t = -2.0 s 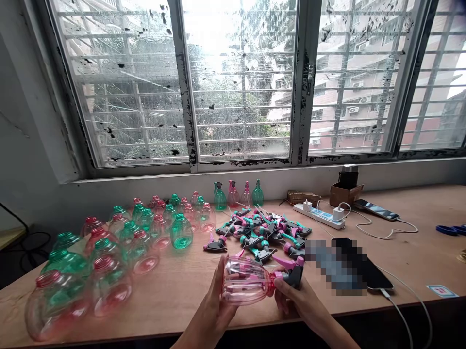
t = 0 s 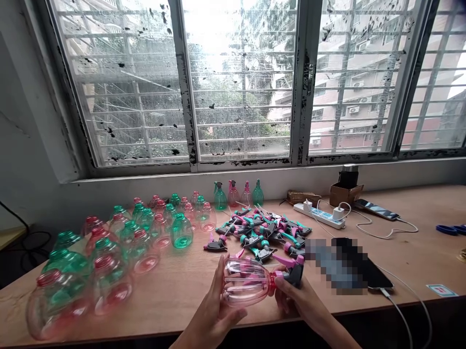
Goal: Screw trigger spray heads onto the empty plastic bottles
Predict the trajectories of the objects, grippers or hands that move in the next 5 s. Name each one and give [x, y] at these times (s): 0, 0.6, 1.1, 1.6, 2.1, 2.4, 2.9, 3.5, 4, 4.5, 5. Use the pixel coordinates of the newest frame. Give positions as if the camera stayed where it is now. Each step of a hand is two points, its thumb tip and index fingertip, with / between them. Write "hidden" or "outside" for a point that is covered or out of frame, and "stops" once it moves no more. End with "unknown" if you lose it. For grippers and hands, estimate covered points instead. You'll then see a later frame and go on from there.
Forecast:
right hand: [276, 277]/[274, 274] [276, 277]/[273, 274] [276, 277]/[274, 276] [275, 276]/[274, 275] [274, 276]/[274, 276] [275, 276]/[274, 275] [276, 276]/[274, 276] [275, 277]/[272, 290] [274, 277]/[272, 296] [274, 277]/[270, 281] [274, 279]/[272, 291]

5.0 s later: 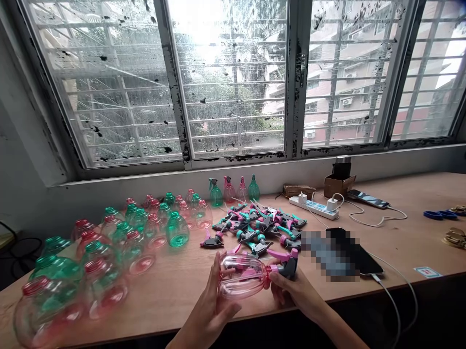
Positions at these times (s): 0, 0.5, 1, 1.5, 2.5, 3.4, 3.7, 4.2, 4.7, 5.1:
pink plastic bottle: [243, 276] [245, 277] [245, 279] [247, 277] [246, 277] [244, 273] [244, 271] [247, 269] [246, 266] [243, 270]
left hand: [235, 298]/[217, 253] [238, 296]/[220, 252] [242, 300]/[225, 252] [238, 297]/[222, 252] [241, 298]/[220, 250] [236, 290]/[225, 251] [232, 287]/[224, 252] [233, 286]/[228, 253] [230, 280]/[231, 259] [229, 281]/[229, 271]
right hand: [269, 272]/[268, 284] [270, 271]/[269, 274] [271, 275]/[274, 286] [274, 268]/[277, 272] [274, 270]/[274, 271] [271, 274]/[272, 284] [272, 270]/[274, 280] [274, 266]/[275, 275] [274, 264]/[274, 272] [270, 272]/[270, 284]

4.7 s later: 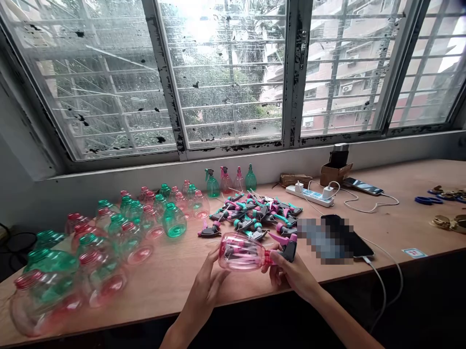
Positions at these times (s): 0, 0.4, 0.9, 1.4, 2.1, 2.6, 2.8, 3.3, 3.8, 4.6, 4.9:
pink plastic bottle: [242, 254] [239, 258] [243, 263] [244, 266] [244, 269] [245, 267] [244, 269] [244, 265] [243, 267] stops
left hand: [226, 268]/[227, 248] [225, 269]/[226, 260] [238, 283]/[227, 267] [235, 286]/[229, 273] [237, 292]/[231, 269] [238, 289]/[231, 274] [237, 290]/[234, 263] [237, 286]/[231, 277] [241, 290]/[228, 273] [239, 289]/[232, 252] [238, 289]/[227, 251]
right hand: [269, 251]/[269, 259] [265, 259]/[266, 270] [270, 251]/[269, 255] [271, 251]/[270, 255] [270, 252]/[271, 262] [271, 248]/[274, 264] [271, 250]/[273, 263] [270, 250]/[273, 269] [269, 251]/[273, 272] [266, 251]/[271, 271] [268, 254]/[270, 269]

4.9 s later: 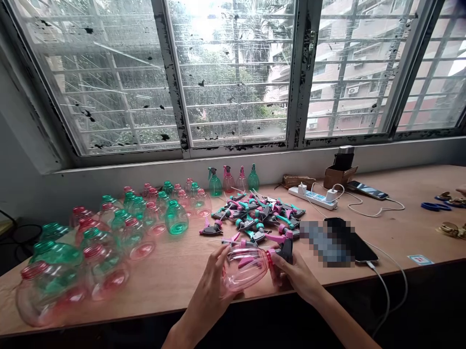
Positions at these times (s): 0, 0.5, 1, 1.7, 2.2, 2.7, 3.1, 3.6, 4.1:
pink plastic bottle: [245, 269] [240, 270] [242, 273] [241, 235] [264, 180] [251, 184] stops
pink and black trigger spray head: [285, 249] [281, 252] [276, 248] [250, 194] [264, 162] [251, 171] stops
green plastic bottle: [176, 218] [176, 218] [176, 218] [176, 218] [176, 218] [176, 218] [176, 218] [180, 221] [214, 259]
left hand: [239, 288]/[230, 249] [242, 295]/[230, 249] [241, 292]/[239, 265] [243, 301]/[231, 250] [212, 265]/[235, 279] [209, 265]/[235, 275] [219, 262]/[222, 249] [193, 207]/[189, 200] [223, 256]/[207, 228]
right hand: [271, 254]/[272, 269] [269, 259]/[272, 275] [270, 254]/[278, 276] [249, 243]/[250, 223] [257, 183]/[270, 172] [255, 188]/[257, 185] [254, 192]/[259, 186] [271, 265]/[264, 243] [270, 241]/[254, 232]

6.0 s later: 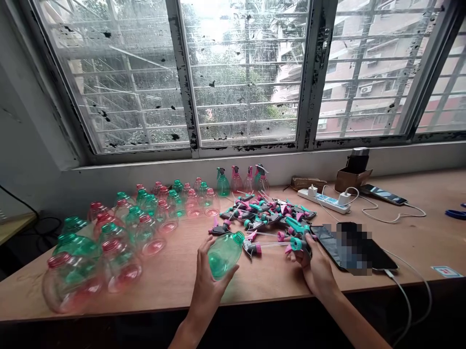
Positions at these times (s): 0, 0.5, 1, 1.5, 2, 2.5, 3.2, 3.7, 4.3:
green plastic bottle: [224, 255] [240, 259] [241, 262] [246, 264] [247, 266] stops
teal and black trigger spray head: [302, 240] [296, 245] [287, 260] [289, 255] stops
left hand: [233, 261]/[216, 240] [242, 273]/[237, 245] [241, 271]/[215, 234] [245, 278]/[232, 240] [245, 280]/[233, 243] [246, 286]/[234, 242] [240, 275]/[233, 245] [242, 280]/[228, 241] [231, 264]/[228, 243]
right hand: [303, 233]/[296, 239] [297, 237]/[288, 240] [271, 274]/[265, 258] [271, 263]/[273, 264] [272, 263]/[270, 259] [275, 263]/[273, 261] [275, 263]/[274, 263] [276, 260]/[276, 266] [273, 264]/[272, 260]

